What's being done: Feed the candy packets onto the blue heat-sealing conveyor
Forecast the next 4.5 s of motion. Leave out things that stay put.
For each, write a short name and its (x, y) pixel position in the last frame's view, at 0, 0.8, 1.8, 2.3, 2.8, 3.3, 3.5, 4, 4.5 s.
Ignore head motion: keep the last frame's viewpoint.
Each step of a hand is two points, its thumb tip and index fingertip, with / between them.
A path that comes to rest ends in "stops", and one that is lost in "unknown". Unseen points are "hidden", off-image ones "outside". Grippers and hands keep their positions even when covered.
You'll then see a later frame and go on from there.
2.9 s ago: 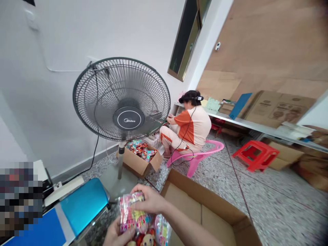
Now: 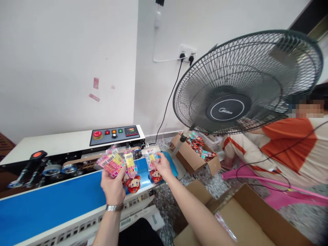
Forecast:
bunch of pink candy packets: (121, 169) (125, 166) (128, 169) (133, 170) (131, 172) (132, 173) (136, 173) (140, 177) (142, 177)
cartoon girl candy packet: (153, 167) (94, 185) hidden hidden hidden hidden hidden hidden hidden
cartoon girl candy packet: hidden (154, 165) (75, 191) (75, 191) hidden hidden hidden hidden hidden
cartoon girl candy packet: hidden hidden (152, 164) (128, 172) (84, 188) (84, 188) (84, 188) hidden hidden
cartoon girl candy packet: hidden hidden hidden hidden (152, 165) (122, 174) (105, 179) stops
left hand: (125, 165)/(115, 162) (130, 166)/(122, 161) (134, 168)/(130, 164) (136, 169)/(130, 161) (136, 169)/(130, 164) (141, 170)/(135, 164) (140, 170)/(137, 165) (146, 173)/(140, 167) (148, 173)/(142, 167)
right hand: (152, 160)/(155, 154) (152, 156)/(153, 153) (153, 154)/(152, 156) (144, 155)/(142, 153) (154, 154)/(153, 155) (136, 166)/(137, 162) (139, 165)/(140, 157) (146, 164)/(144, 155) (148, 164)/(147, 153)

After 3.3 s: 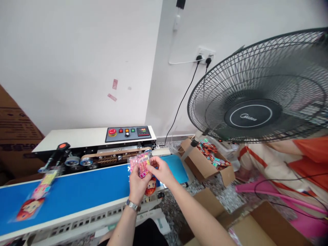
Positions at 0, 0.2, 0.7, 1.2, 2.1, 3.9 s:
bunch of pink candy packets: (143, 172) (148, 173) (152, 178) (154, 178) (141, 173) (158, 171)
cartoon girl candy packet: (134, 173) (119, 175) (119, 175) (119, 175) hidden hidden
left hand: (152, 171)/(147, 164) (152, 171)/(149, 165) (158, 175)/(152, 168) (160, 175)/(154, 168) (140, 164)/(139, 165) unknown
right hand: (148, 167)/(149, 162) (151, 166)/(152, 158) (158, 165)/(157, 156) (160, 166)/(159, 155) (159, 157)/(160, 154) (162, 185)/(161, 175)

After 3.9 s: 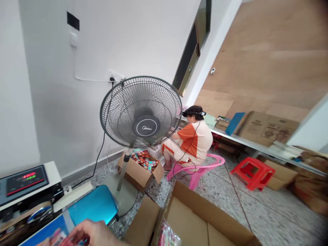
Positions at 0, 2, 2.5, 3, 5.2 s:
bunch of pink candy packets: (59, 239) outside outside outside hidden

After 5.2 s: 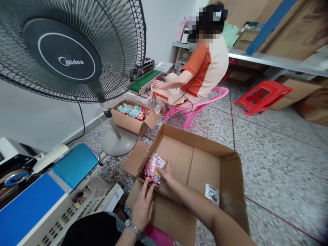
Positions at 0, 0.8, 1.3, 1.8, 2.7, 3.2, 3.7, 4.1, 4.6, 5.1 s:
bunch of pink candy packets: hidden (153, 170) (153, 170) (163, 168) (115, 183) (37, 193) outside outside outside outside
cartoon girl candy packet: hidden hidden hidden hidden hidden hidden (37, 194) (52, 182) outside outside
cartoon girl candy packet: hidden hidden hidden hidden hidden hidden hidden hidden (8, 223) (47, 183)
left hand: (149, 201)/(154, 184) (146, 201)/(152, 186) (146, 199)/(152, 186) (150, 193)/(155, 184) (119, 185)/(114, 172) (35, 205)/(26, 190) outside outside outside outside

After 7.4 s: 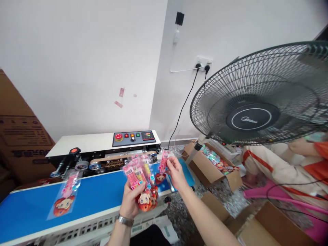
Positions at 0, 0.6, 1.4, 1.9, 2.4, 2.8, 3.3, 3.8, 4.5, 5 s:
bunch of pink candy packets: (141, 182) (152, 190) (156, 186) (147, 178) (135, 177) (141, 178) (140, 181) (145, 181) (156, 187) (158, 188)
cartoon girl candy packet: (162, 169) hidden hidden (170, 172) (163, 170) (145, 175) (111, 183) (111, 183) hidden hidden
cartoon girl candy packet: hidden hidden hidden hidden hidden hidden (167, 169) (141, 176) (86, 191) (86, 191)
left hand: (145, 182)/(142, 175) (153, 189)/(149, 181) (162, 192)/(153, 176) (152, 182)/(146, 177) (141, 178)/(136, 174) (145, 178)/(139, 173) (145, 178)/(141, 175) (149, 179)/(143, 171) (159, 184)/(154, 175) (161, 185)/(156, 176)
right hand: (167, 161)/(167, 160) (165, 170)/(162, 162) (169, 171)/(165, 167) (167, 170)/(167, 165) (163, 164)/(163, 160) (157, 162)/(158, 157) (167, 160)/(166, 160) (156, 161)/(154, 159) (165, 162)/(163, 154) (166, 162)/(163, 161)

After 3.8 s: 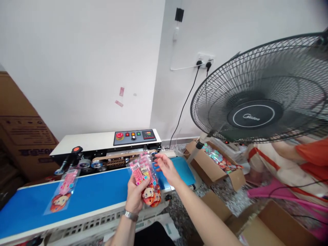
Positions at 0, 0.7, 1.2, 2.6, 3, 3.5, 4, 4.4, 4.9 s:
bunch of pink candy packets: (146, 179) (156, 185) (158, 186) (146, 180) (150, 179) (150, 182) (152, 184) (149, 181) (143, 179)
cartoon girl candy packet: (142, 174) (88, 187) (88, 187) hidden hidden hidden hidden hidden hidden
cartoon girl candy packet: hidden hidden hidden hidden hidden hidden hidden (159, 177) (165, 169)
left hand: (149, 177)/(144, 169) (160, 182)/(155, 173) (161, 183)/(157, 174) (149, 176)/(145, 171) (152, 176)/(147, 169) (155, 179)/(146, 170) (157, 180)/(149, 171) (154, 177)/(146, 170) (149, 176)/(144, 172)
right hand: (156, 159)/(155, 157) (165, 160)/(163, 152) (166, 160)/(164, 159) (158, 161)/(157, 158) (158, 165)/(155, 165) (158, 173)/(158, 167) (158, 172)/(158, 171) (158, 174)/(160, 165) (164, 160)/(165, 157)

